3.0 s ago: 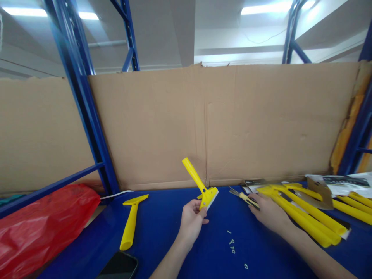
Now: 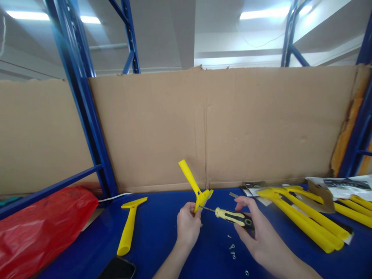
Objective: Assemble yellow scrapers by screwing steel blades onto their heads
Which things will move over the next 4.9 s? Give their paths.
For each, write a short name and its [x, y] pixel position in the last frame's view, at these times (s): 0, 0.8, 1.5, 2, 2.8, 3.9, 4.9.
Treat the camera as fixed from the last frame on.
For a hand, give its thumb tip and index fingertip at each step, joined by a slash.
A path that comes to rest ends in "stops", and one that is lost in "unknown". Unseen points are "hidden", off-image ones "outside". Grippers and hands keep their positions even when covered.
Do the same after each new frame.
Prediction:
right hand: [235, 217]/[234, 202] [239, 212]/[238, 194] [240, 207]/[239, 196] [241, 208]/[237, 196] [241, 205]/[236, 200] [240, 207]/[236, 198] [241, 212]/[238, 191]

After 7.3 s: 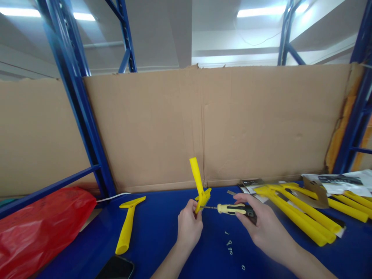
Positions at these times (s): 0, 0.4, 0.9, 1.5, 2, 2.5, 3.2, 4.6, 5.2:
yellow scraper with steel blade: [199, 184] [194, 184] [197, 184] [194, 183] [187, 182] [231, 207] [237, 209] [222, 220] [222, 223]
yellow and black screwdriver: [230, 209] [227, 210] [228, 210] [228, 214] [236, 207] [249, 201] hidden [245, 197] [245, 197]
left hand: [198, 210]/[200, 210] [196, 209]/[197, 209] [196, 210]/[199, 210] [197, 208]/[198, 208] [196, 203]/[194, 202] [199, 207]/[206, 207] [226, 228]/[225, 230] [210, 200]/[202, 197] [210, 202]/[208, 204]
right hand: [238, 209]/[233, 200] [235, 208]/[231, 206] [235, 212]/[232, 210] [230, 211]/[230, 216] [243, 213]/[246, 219] [245, 200]/[247, 204] [232, 205]/[230, 197] [226, 230]/[214, 213] [226, 232]/[213, 215]

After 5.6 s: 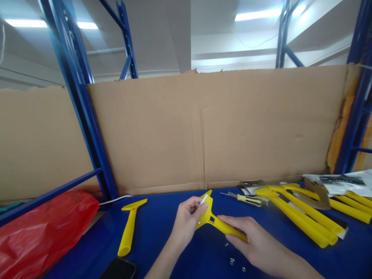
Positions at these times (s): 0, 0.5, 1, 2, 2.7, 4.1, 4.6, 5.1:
yellow scraper with steel blade: [223, 226] [233, 232] [234, 231] [202, 196] [208, 198] [201, 195] [189, 193] [187, 194]
yellow and black screwdriver: [245, 199] [245, 199] [245, 199] [245, 199] [245, 199] [246, 199] [241, 200] [229, 207]
small metal screw: [227, 245] [227, 245] [227, 245] [226, 242] [221, 224] hidden hidden hidden
left hand: [210, 204]/[208, 205] [204, 218]/[215, 203] [202, 216]/[212, 202] [216, 213]/[214, 210] [223, 221]/[221, 219] [216, 216]/[214, 212] [203, 209]/[202, 207] [201, 207]/[201, 206]
right hand: [226, 234]/[214, 219] [226, 228]/[219, 213] [225, 227]/[218, 213] [230, 242]/[223, 244] [224, 221]/[223, 229] [254, 201]/[249, 195] [249, 202]/[243, 198] [240, 210]/[229, 203]

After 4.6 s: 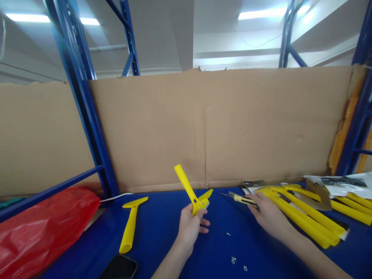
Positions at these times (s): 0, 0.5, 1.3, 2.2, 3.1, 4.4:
yellow and black screwdriver: [242, 199] [231, 206] [233, 210] [232, 207] [231, 209] [230, 209]
right hand: [250, 202]/[244, 197] [241, 209]/[230, 202] [241, 207]/[235, 194] [242, 207]/[238, 189] [243, 205]/[239, 195] [242, 208]/[238, 188]

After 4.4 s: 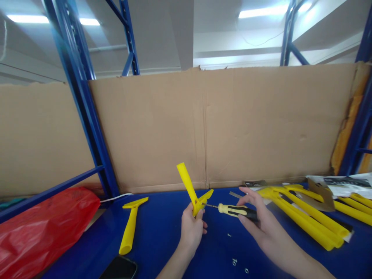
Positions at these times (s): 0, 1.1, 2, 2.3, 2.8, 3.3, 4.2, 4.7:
yellow and black screwdriver: [231, 210] [232, 210] [231, 209] [233, 212] [234, 214] [232, 213] [231, 217] [231, 218]
right hand: [243, 209]/[239, 188] [244, 206]/[236, 194] [242, 207]/[238, 189] [243, 204]/[237, 193] [244, 203]/[236, 203] [240, 213]/[234, 201] [236, 220]/[230, 218] [233, 219]/[228, 219]

